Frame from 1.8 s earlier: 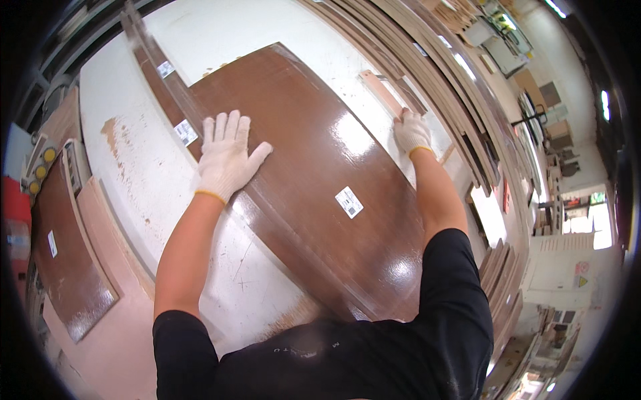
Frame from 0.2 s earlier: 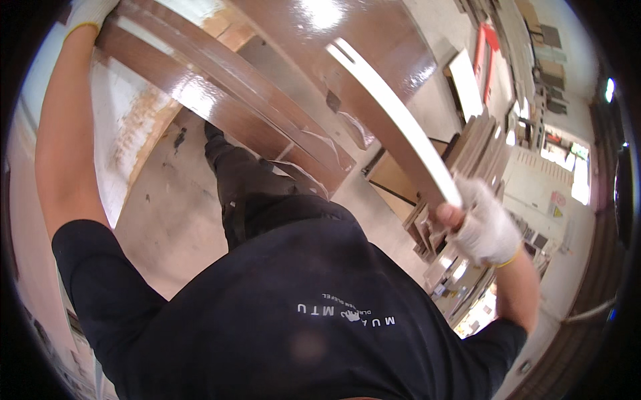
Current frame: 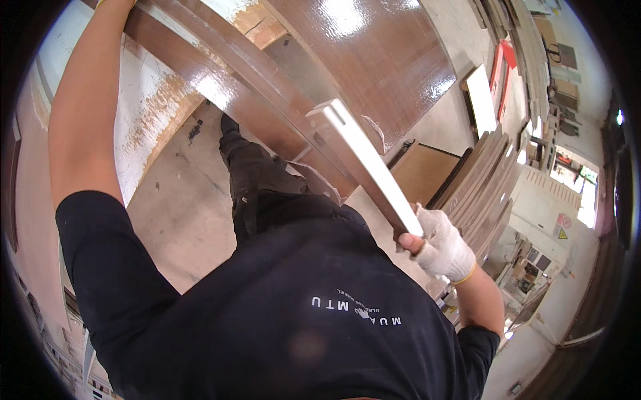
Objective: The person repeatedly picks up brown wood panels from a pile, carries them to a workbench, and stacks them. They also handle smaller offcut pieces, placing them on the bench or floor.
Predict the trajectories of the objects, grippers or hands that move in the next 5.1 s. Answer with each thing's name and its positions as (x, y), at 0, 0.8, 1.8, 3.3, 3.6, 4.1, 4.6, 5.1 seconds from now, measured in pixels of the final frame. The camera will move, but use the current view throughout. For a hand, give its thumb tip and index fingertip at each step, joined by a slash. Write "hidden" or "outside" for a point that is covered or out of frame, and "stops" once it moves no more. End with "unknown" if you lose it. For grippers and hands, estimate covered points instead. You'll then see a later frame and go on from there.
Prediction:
large rectangular brown panel: (366, 55) (366, 55) outside (517, 264) (496, 276) (489, 261) (507, 256) (507, 256)
pair of long narrow brown strips: (230, 85) (224, 48) outside (560, 253) (560, 253) (560, 253) (560, 253) hidden
wooden stick tool with blade: (366, 170) (435, 9) outside stops
left hand: outside outside outside (507, 226)/(509, 223) (482, 257)/(482, 256) (477, 271)/(473, 269) (462, 184)/(448, 174) (308, 155)/(291, 141)
right hand: (396, 237)/(393, 215) (487, 93)/(490, 92) (457, 103)/(454, 79) (450, 298)/(454, 286) (449, 298)/(451, 295) (457, 291)/(456, 287) (484, 236)/(490, 232) (338, 33)/outside

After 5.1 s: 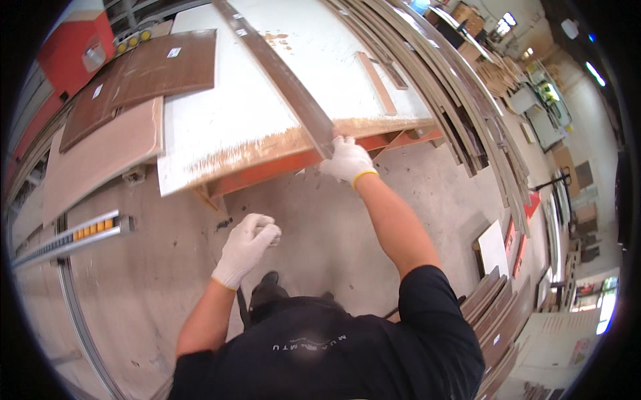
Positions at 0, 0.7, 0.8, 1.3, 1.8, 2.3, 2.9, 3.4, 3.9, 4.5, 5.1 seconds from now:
pair of long narrow brown strips: (275, 70) (414, 38) (424, 37) (466, 75) (427, 34) hidden hidden hidden hidden hidden hidden
square brown panel with label: (165, 68) (165, 68) (165, 68) (165, 68) (165, 68) (170, 71) (245, 27) (461, 210) (482, 352) (497, 349) (495, 353)
left hand: (274, 227)/(272, 223) (362, 46)/(364, 43) (388, 45)/(394, 35) (450, 52)/(446, 59) (312, 40)/(303, 41) (185, 82)/(185, 89) (192, 67)/(204, 68) (392, 90)/(411, 109) (510, 248)/(501, 264) (372, 214)/(365, 225) (363, 233)/(356, 239)
right hand: (324, 167)/(341, 135) (461, 224)/(466, 185) (478, 212)/(487, 170) (503, 159)/(505, 134) (498, 150)/(502, 125) (242, 64)/(239, 69) (254, 62)/(260, 46) (439, 357)/(445, 321) (419, 390)/(427, 381) (468, 357)/(467, 358) (468, 365)/(469, 363)

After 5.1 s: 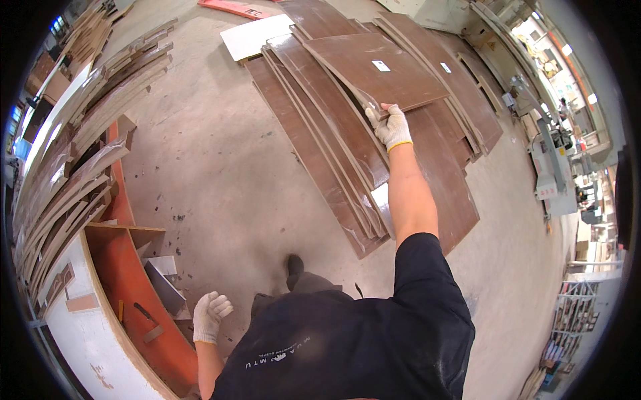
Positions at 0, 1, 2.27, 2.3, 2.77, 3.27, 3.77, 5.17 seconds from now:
wooden stick tool with blade: (82, 302) (82, 302) (82, 302) (82, 302) (82, 302) (83, 314) (149, 381) (229, 321)
square brown panel with label: outside outside outside outside (154, 379) (142, 366) (141, 356) (150, 350)
left hand: (204, 295)/(214, 295) outside outside outside outside outside (136, 387)/(128, 388) (141, 389)/(130, 389)
right hand: (387, 103)/(384, 104) (243, 271)/(238, 265) outside outside outside/(157, 399) (95, 302)/(83, 290) (188, 395)/(169, 362) (252, 328)/(241, 326)

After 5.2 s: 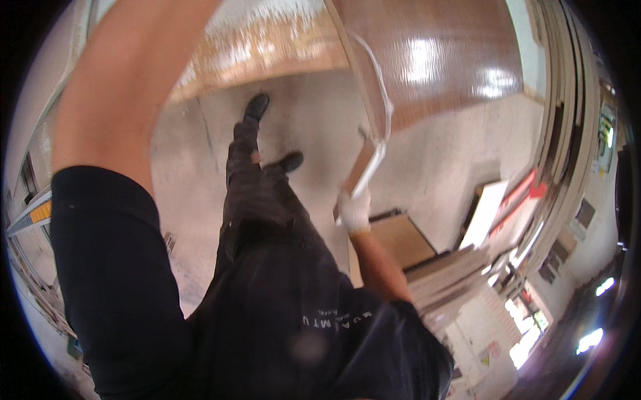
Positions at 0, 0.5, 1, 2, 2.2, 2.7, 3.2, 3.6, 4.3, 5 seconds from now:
wooden stick tool with blade: (366, 168) (404, 182) (404, 175) (526, 24) stops
square brown panel with label: (431, 55) (436, 61) (431, 48) outside outside (525, 218) (455, 338) (423, 340) (425, 334) hidden
left hand: outside outside outside (340, 103)/(345, 100) (322, 95)/(326, 89) (413, 253)/(416, 235) (427, 325)/(424, 318) (434, 304)/(444, 299) (424, 312)/(435, 307) (456, 231)/(465, 208)
right hand: (340, 186)/(345, 170) (374, 180)/(378, 168) (378, 187)/(378, 175) (482, 65)/(497, 65) (478, 114)/(458, 94) (460, 274)/(471, 238) (424, 346)/(432, 334) (405, 344)/(407, 342) (403, 334)/(404, 338) (456, 272)/(465, 266)

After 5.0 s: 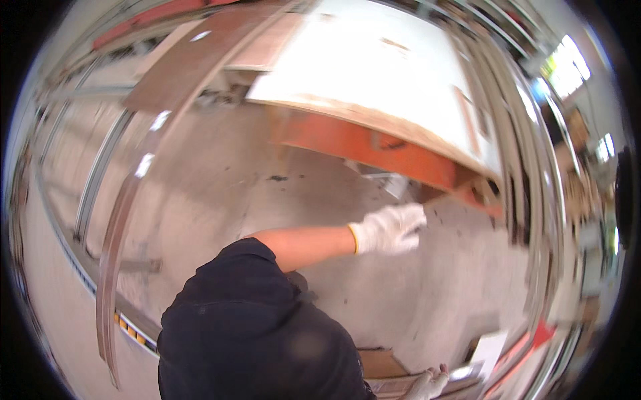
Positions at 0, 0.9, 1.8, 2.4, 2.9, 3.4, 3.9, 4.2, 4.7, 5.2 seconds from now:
large rectangular brown panel: (190, 55) (190, 55) (183, 83) outside outside outside (379, 38) (374, 37) (383, 36) (377, 129)
pair of long narrow brown strips: (150, 150) (163, 138) (153, 179) (132, 46) outside outside (342, 19) (340, 21) (350, 23) (350, 48)
left hand: (411, 248)/(418, 229) (198, 116)/(199, 126) (232, 137)/(238, 135) (141, 42)/(151, 36) outside outside (344, 13)/(347, 16) (337, 17)/(339, 16) (346, 16)/(342, 18) (365, 65)/(368, 52)
right hand: (431, 366)/(443, 360) (254, 43)/(250, 39) (187, 42)/(200, 41) outside outside (474, 82)/(474, 103) (443, 92)/(441, 111) (433, 83)/(431, 101) (435, 75)/(437, 90) (465, 140)/(476, 144)

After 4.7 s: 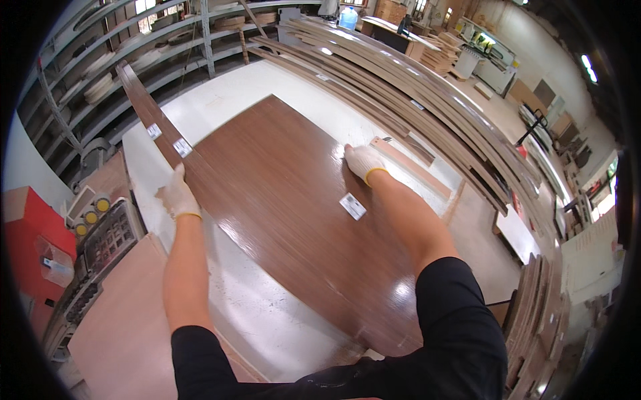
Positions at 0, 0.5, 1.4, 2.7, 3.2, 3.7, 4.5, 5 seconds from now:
wooden stick tool with blade: (411, 167) (396, 158) (450, 344) (450, 338) (435, 365) (451, 368) (387, 182) (372, 175)
large rectangular brown panel: (306, 200) (423, 311) stops
pair of long narrow brown strips: (207, 187) (244, 220) (322, 305) hidden hidden (339, 310) (289, 287) (267, 272)
left hand: (179, 168)/(174, 170) (286, 226)/(266, 202) (264, 221)/(246, 215) unknown
right hand: (347, 147)/(354, 157) (415, 178)/(420, 167) (469, 373)/(463, 362) (474, 375)/(476, 368) (453, 390)/(444, 380) (481, 392)/(482, 381) (405, 203)/(410, 181) (271, 251)/(267, 237)

